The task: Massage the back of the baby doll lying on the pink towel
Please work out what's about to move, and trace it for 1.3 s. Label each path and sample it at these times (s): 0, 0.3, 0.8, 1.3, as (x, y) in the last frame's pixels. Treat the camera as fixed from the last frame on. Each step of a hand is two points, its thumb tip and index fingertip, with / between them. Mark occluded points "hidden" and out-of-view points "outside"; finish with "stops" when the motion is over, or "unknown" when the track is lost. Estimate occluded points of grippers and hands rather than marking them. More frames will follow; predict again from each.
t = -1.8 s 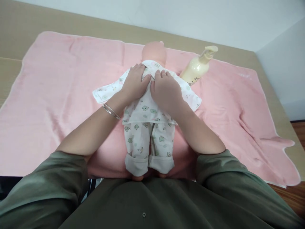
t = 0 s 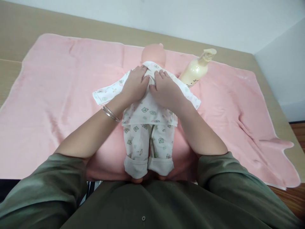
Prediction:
left hand: (149, 74)/(153, 69) (150, 74)/(152, 70) (151, 75)/(152, 75) (147, 75)/(145, 82)
right hand: (149, 83)/(149, 72) (152, 79)/(148, 79) (155, 73)/(152, 62) (154, 74)/(151, 62)

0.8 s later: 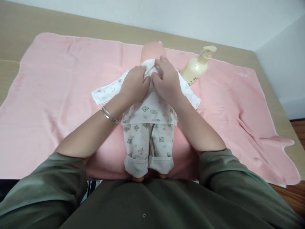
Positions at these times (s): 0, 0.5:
left hand: (150, 74)/(152, 73) (146, 73)/(144, 80)

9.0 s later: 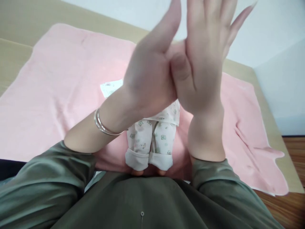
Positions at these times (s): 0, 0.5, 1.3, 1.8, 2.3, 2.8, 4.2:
baby doll in white patterned pajamas: (152, 124) (153, 110) stops
left hand: outside/(185, 47) (160, 62)/(161, 63) (154, 63)/(155, 69) (149, 60)/(156, 73) (152, 62)/(154, 76) (153, 64)/(153, 76) (151, 65)/(152, 77)
right hand: (174, 35)/outside (159, 85)/(158, 70) (156, 81)/(160, 69) (156, 81)/(161, 69) (152, 83)/(151, 68) (161, 75)/(164, 65) (161, 75)/(164, 67)

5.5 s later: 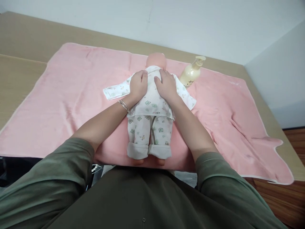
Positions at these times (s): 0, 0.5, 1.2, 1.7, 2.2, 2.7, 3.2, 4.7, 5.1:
left hand: (147, 67)/(148, 79) (146, 68)/(147, 79) (147, 77)/(150, 74) (148, 78)/(149, 73) (150, 78)/(153, 76) (151, 80)/(152, 77) (152, 81)/(154, 80) (153, 78)/(149, 80) (152, 78)/(152, 83)
right hand: (155, 75)/(157, 70) (155, 76)/(157, 71) (156, 77)/(158, 71) (155, 77)/(163, 71) (158, 77)/(163, 78) (158, 75)/(162, 74) (159, 75)/(161, 73) (158, 76)/(161, 75) (159, 81)/(160, 82)

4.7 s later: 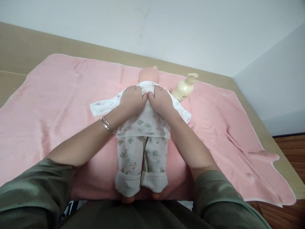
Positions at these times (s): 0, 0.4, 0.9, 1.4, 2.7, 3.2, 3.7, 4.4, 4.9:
left hand: (145, 93)/(141, 94) (144, 94)/(144, 98) (146, 95)/(144, 95) (145, 91)/(142, 98) (142, 91)/(144, 90) (140, 92)/(143, 87) (140, 92)/(143, 87) (140, 92)/(143, 88) (168, 91)/(170, 77)
right hand: (151, 91)/(154, 89) (152, 96)/(153, 97) (151, 89)/(156, 89) (150, 96)/(151, 100) (148, 97)/(148, 90) (149, 94)/(146, 83) (146, 95)/(146, 87) (147, 94)/(143, 86) (188, 68)/(190, 49)

